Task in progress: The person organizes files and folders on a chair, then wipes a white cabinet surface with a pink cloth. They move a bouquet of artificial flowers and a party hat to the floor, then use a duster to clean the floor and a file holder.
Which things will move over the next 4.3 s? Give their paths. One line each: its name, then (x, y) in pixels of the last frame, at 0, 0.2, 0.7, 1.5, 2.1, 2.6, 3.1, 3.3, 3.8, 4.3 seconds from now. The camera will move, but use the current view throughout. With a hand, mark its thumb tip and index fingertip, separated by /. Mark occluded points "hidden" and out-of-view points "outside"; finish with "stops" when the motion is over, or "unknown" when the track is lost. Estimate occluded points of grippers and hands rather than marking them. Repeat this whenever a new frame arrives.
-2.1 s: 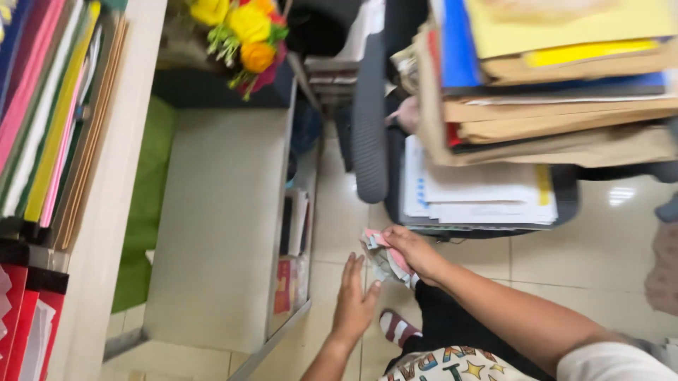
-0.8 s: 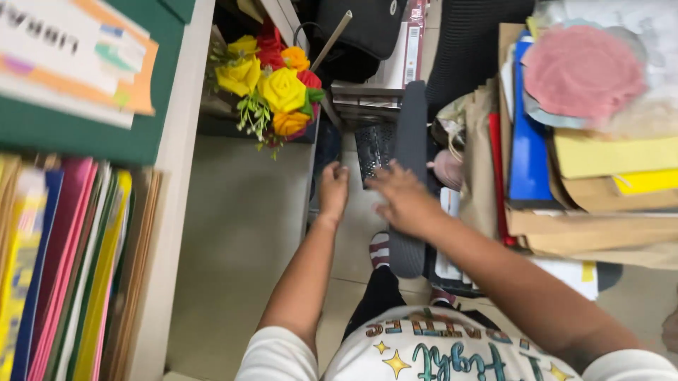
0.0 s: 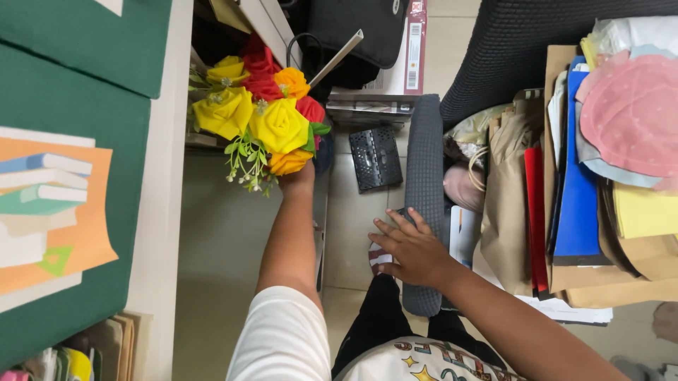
bouquet of artificial flowers: (265, 114) (261, 134) (223, 287) outside outside outside outside outside outside outside
black file holder with papers: (203, 135) (201, 135) (214, 181) (230, 329) (236, 317) (230, 313) (248, 320) (250, 313) (269, 321) (284, 327)
pink My Little Pony party hat: hidden hidden hidden (203, 237) (231, 218) (226, 222) (230, 236) (234, 231) (238, 223) (261, 231)
left hand: (322, 154)/(307, 137) (323, 164)/(309, 145) (304, 253)/(291, 233) (328, 360)/(311, 341) outside/(271, 373) (263, 345)/(255, 327) (279, 353)/(265, 339) (218, 353)/(229, 333) (212, 314)/(219, 295) (231, 295)/(229, 276)
right hand: (381, 269)/(372, 235) (381, 268)/(371, 234) (378, 270)/(366, 236) (313, 301)/(307, 272) (299, 280)/(302, 276) (299, 270)/(296, 254) (308, 281)/(309, 272) (313, 279)/(315, 273) (297, 267)/(283, 250) (332, 294)/(332, 282)

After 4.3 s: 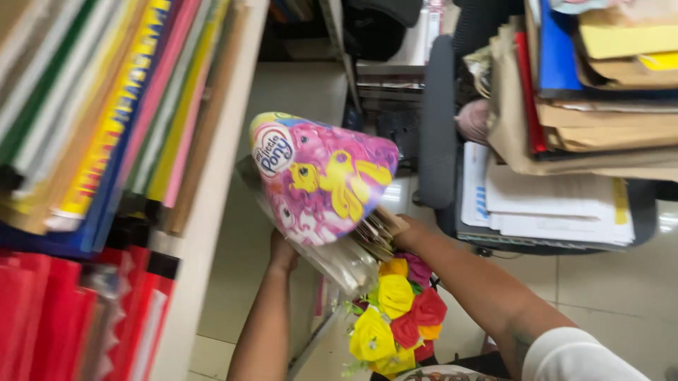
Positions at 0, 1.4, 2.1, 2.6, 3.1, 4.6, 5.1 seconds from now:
round pink and grey cloth: (583, 8) (583, 8) (583, 8) (583, 8) (583, 8) (360, 153) (318, 154)
bouquet of artificial flowers: (394, 320) (541, 347) (545, 322) (553, 307) (553, 307) hidden hidden
black file holder with papers: (344, 252) (466, 309) (448, 302) (491, 291) (491, 291) hidden hidden
pink My Little Pony party hat: (323, 178) (474, 273) (496, 296) (515, 277) stops
left hand: (300, 222)/(296, 215) (418, 295)/(415, 295) (463, 310)/(459, 310) (486, 296)/(481, 293) (568, 290)/(566, 282) (355, 163)/(348, 155) (336, 186)/(321, 169)
right hand: (383, 234)/(382, 227) (523, 290)/(518, 288) (512, 273)/(512, 271) (561, 303)/(548, 284) (607, 248)/(598, 232) (392, 148)/(384, 141) (346, 128)/(346, 118)

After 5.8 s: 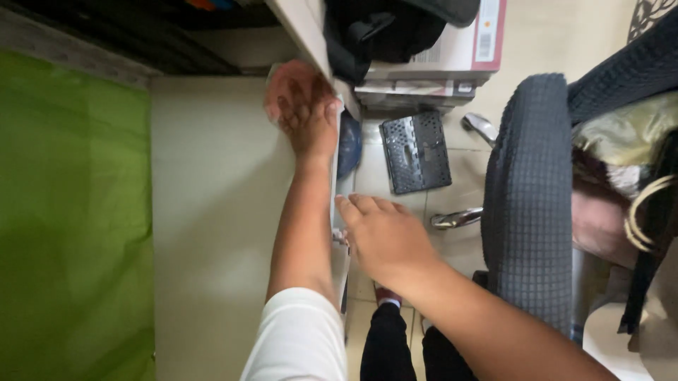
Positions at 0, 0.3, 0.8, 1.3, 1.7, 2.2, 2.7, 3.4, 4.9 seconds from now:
round pink and grey cloth: (296, 87) (326, 201) (263, 75) (166, 113) (181, 266) (285, 95) (358, 306) outside outside
left hand: (335, 110)/(318, 86) (350, 234)/(340, 209) (284, 104)/(274, 81) (183, 118)/(167, 107) (173, 217)/(161, 208) (299, 125)/(294, 102) (346, 299)/(349, 284) outside outside
right hand: (353, 234)/(343, 195) (355, 250)/(340, 213) (361, 277)/(335, 233) (365, 292)/(345, 239) (362, 268)/(340, 219) (364, 249)/(342, 215) (371, 303)/(353, 270) outside outside

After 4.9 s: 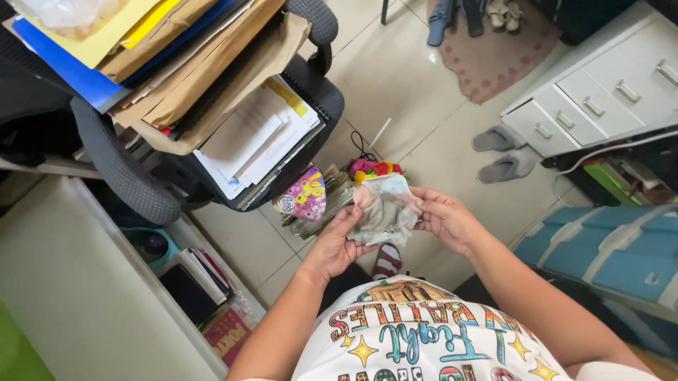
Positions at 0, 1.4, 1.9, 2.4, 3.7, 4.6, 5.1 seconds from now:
round pink and grey cloth: (383, 210) (257, 118) stops
fluffy blue duster: hidden hidden outside outside (208, 202) (54, 215) outside
left hand: (356, 209)/(367, 206) (413, 193)/(430, 170) (390, 157)/(391, 154) (438, 130)/(435, 130) (352, 190)/(353, 185) (266, 338)/(270, 329) (250, 322)/(250, 315)
right hand: (420, 199)/(404, 189) (408, 114)/(357, 114) (437, 136)/(429, 149) (675, 50)/outside (398, 180)/(395, 179) (166, 199)/(170, 201) (230, 294)/(223, 294)

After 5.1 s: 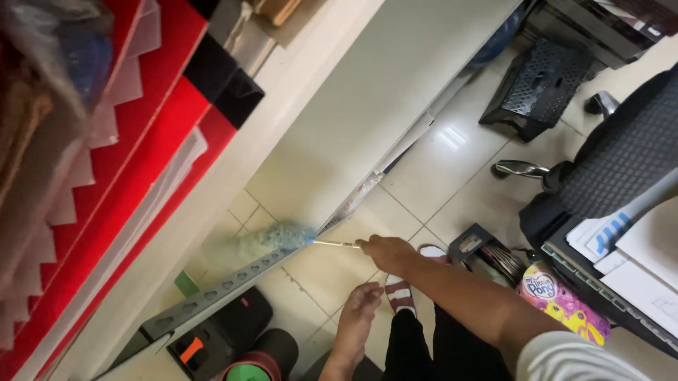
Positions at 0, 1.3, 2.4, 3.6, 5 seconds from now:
pink My Little Pony party hat: (561, 307) (561, 307) (561, 307) (561, 307) (498, 290)
fluffy blue duster: (265, 241) (363, 246) (399, 275) outside (600, 360)
left hand: (377, 298)/(378, 286) (383, 288)/(384, 278) (452, 334)/(452, 322) outside/(567, 355) (478, 280)/(475, 272)
right hand: (380, 224)/(375, 212) (453, 317)/(445, 309) (484, 362)/(471, 339) outside outside

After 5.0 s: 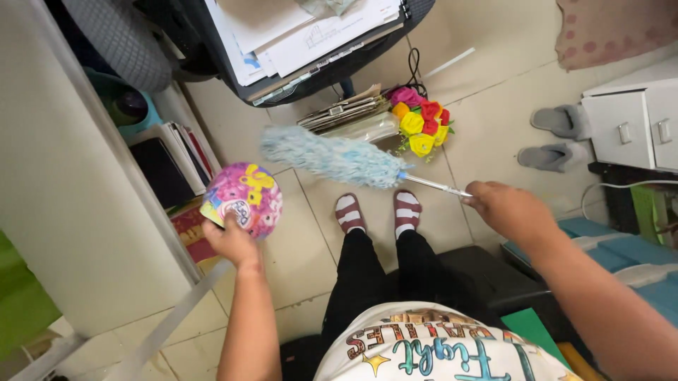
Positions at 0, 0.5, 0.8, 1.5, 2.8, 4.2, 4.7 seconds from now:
pink My Little Pony party hat: (245, 199) (260, 205) (255, 212) (236, 201) (241, 199) (352, 187) (329, 173)
fluffy blue duster: (337, 159) (344, 162) (398, 140) (430, 132) (439, 119) (456, 138) hidden
thin metal utensil: hidden hidden hidden hidden hidden (294, 149) (281, 88)
left hand: (229, 210)/(220, 207) (241, 217)/(237, 214) (241, 222)/(236, 216) (232, 221)/(223, 215) (223, 222)/(217, 210) (292, 158)/(285, 156) (299, 108)/(271, 80)
right hand: (480, 203)/(483, 197) (474, 216)/(474, 207) (488, 221)/(495, 230) (530, 208)/(523, 196) (577, 170)/(579, 162) (613, 152)/(600, 140) unknown

